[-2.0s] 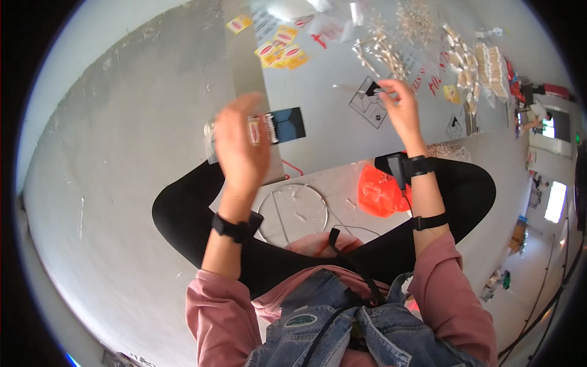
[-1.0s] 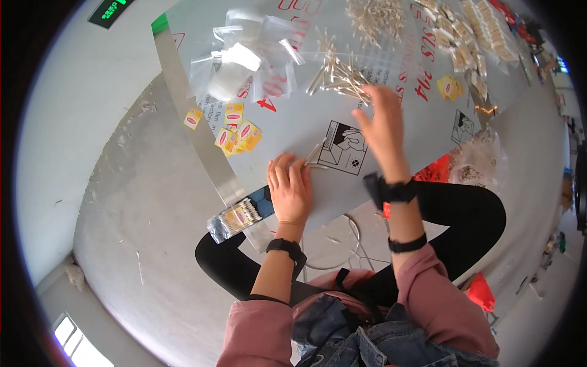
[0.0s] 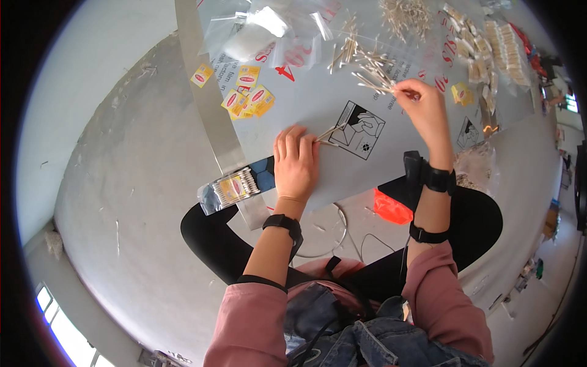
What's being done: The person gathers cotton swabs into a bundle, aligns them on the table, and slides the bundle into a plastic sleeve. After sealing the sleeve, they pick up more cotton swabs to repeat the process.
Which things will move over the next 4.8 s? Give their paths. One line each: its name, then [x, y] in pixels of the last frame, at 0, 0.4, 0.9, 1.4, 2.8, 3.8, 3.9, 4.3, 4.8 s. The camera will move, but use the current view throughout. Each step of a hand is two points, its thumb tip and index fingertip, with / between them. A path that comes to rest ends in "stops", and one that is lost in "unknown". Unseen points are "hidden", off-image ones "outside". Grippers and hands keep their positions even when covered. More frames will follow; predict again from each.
bundle of cotton swabs: [328, 138] [321, 135] [324, 137] [323, 135] [316, 132] [340, 134] [341, 139] [317, 143] [334, 143]
left hand: [315, 144]/[311, 138] [313, 143]/[306, 119] [312, 142]/[305, 117] [313, 141]/[306, 121] [317, 140]/[302, 117] [323, 145]/[330, 126] [326, 152]/[331, 128] [284, 148]/[262, 125] [339, 164]/[319, 130]
right hand: [396, 92]/[396, 86] [338, 120]/[337, 105] [344, 116]/[341, 109] [388, 112]/[390, 108] [319, 108]/[316, 106] [360, 130]/[357, 117] [359, 132]/[357, 119] [336, 128]/[339, 113] [372, 126]/[375, 114]

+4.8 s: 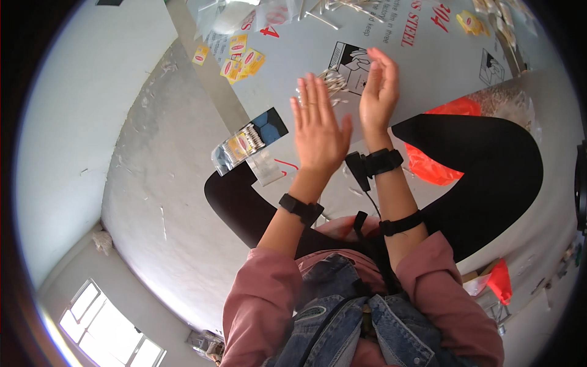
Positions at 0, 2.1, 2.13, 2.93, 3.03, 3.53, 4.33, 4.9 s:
bundle of cotton swabs: [330, 86] [311, 82] stops
single cotton swab: hidden hidden hidden hidden hidden hidden [320, 124] [337, 128]
left hand: [343, 108]/[311, 75] [295, 87]/[264, 66] [274, 85]/[247, 70] [277, 90]/[254, 75] [329, 107]/[286, 73] [318, 131]/[283, 101] [323, 142]/[313, 115] [328, 134]/[327, 127]
right hand: [369, 63]/[370, 50] [372, 55]/[362, 43] [371, 52]/[359, 41] [362, 59]/[351, 46] [375, 55]/[366, 43] [371, 59]/[367, 50] [372, 59]/[366, 53] [370, 57]/[364, 56]

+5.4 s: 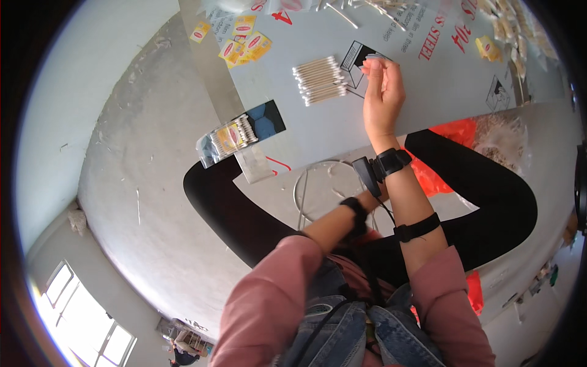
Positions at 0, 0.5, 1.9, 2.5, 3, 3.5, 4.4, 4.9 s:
left hand: [402, 177]/[399, 159] [297, 126]/[300, 98] unknown
right hand: [373, 60]/[369, 62] [370, 65]/[366, 64] [364, 80]/[351, 81] [360, 79]/[348, 81] [360, 78]/[348, 76] [360, 77]/[347, 71] [356, 71]/[347, 66] [355, 68]/[345, 58]

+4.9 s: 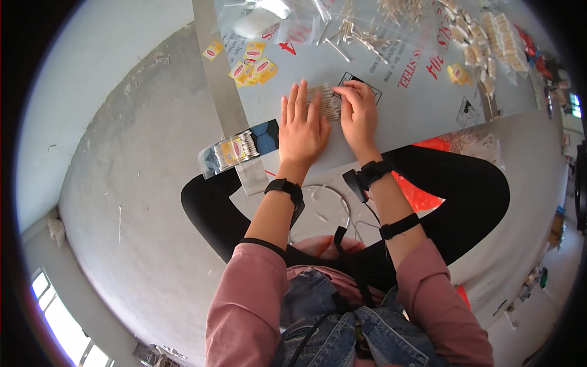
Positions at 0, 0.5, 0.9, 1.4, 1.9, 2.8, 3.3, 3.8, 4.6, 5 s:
bundle of cotton swabs: [324, 103] [322, 108] [328, 109] [329, 111] [329, 112] [329, 112] [329, 112] [329, 112] [329, 112] [324, 115]
small bunch of a few cotton swabs: [320, 88] [319, 87] [345, 71] stops
left hand: [321, 117]/[318, 93] [323, 118]/[317, 97] [336, 127]/[321, 91] unknown
right hand: [343, 96]/[336, 87] [330, 83]/[328, 82] [365, 102]/[361, 93] [356, 119]/[347, 121] [354, 117]/[345, 121] [349, 116]/[339, 115] [349, 115]/[339, 111] [349, 113]/[339, 109] [345, 111]/[336, 102] [346, 107]/[340, 93]

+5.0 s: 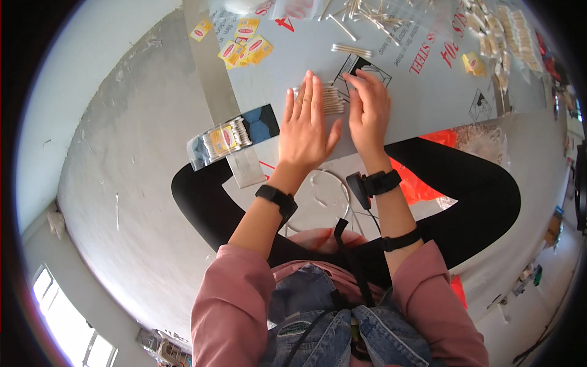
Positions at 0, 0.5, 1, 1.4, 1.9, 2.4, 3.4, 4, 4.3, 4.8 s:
bundle of cotton swabs: [327, 98] [317, 101] [319, 105] [319, 104] [299, 110] [268, 118] [267, 120] [276, 117] [265, 123] [257, 127]
clear plastic swab sleeve with yellow label: [220, 141] [220, 141] [220, 141] [220, 141] [220, 141] [220, 141] [220, 141] [221, 139] [238, 134] [241, 133]
left hand: [340, 121]/[315, 76] [288, 87]/[268, 62] [279, 105]/[261, 78] [286, 107]/[267, 80] [257, 125]/[241, 95] [232, 118]/[235, 86] [244, 111]/[239, 81] [206, 119]/[199, 113] [222, 112]/[227, 125] [224, 113]/[228, 125]
right hand: [351, 90]/[346, 74] [342, 79]/[334, 62] [323, 75]/[323, 53] [327, 81]/[316, 53] [304, 87]/[289, 61] [282, 91]/[268, 68] [274, 93]/[271, 67] [280, 91]/[271, 66] [271, 96]/[258, 72] [260, 98]/[246, 78]

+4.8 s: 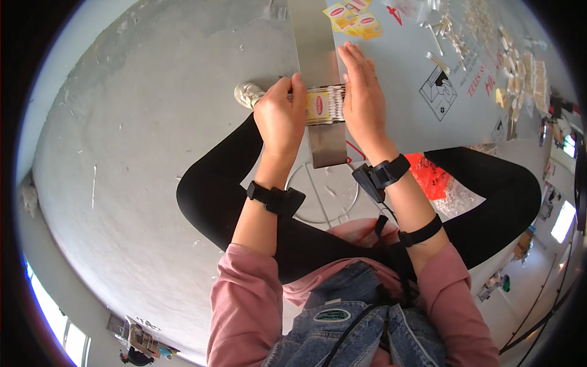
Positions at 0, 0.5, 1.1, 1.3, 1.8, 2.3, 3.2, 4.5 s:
clear plastic swab sleeve with yellow label: [314, 106] [314, 107] [315, 105] [311, 105] [341, 107] stops
second bundle of cotton swabs: hidden hidden hidden hidden [443, 27] [437, 24] [427, 65] [416, 59]
left hand: [298, 77]/[294, 93] [299, 77]/[294, 97] [303, 76]/[297, 96] [290, 75]/[286, 91] [405, 92]/[419, 69] [414, 25]/[418, 8] [416, 71]/[419, 56] [409, 45]/[408, 36]
right hand: [348, 74]/[342, 48] [346, 80]/[333, 49] [324, 75]/[320, 50] [337, 66]/[338, 40] [446, 77]/[454, 63] [433, 83]/[442, 71] stops

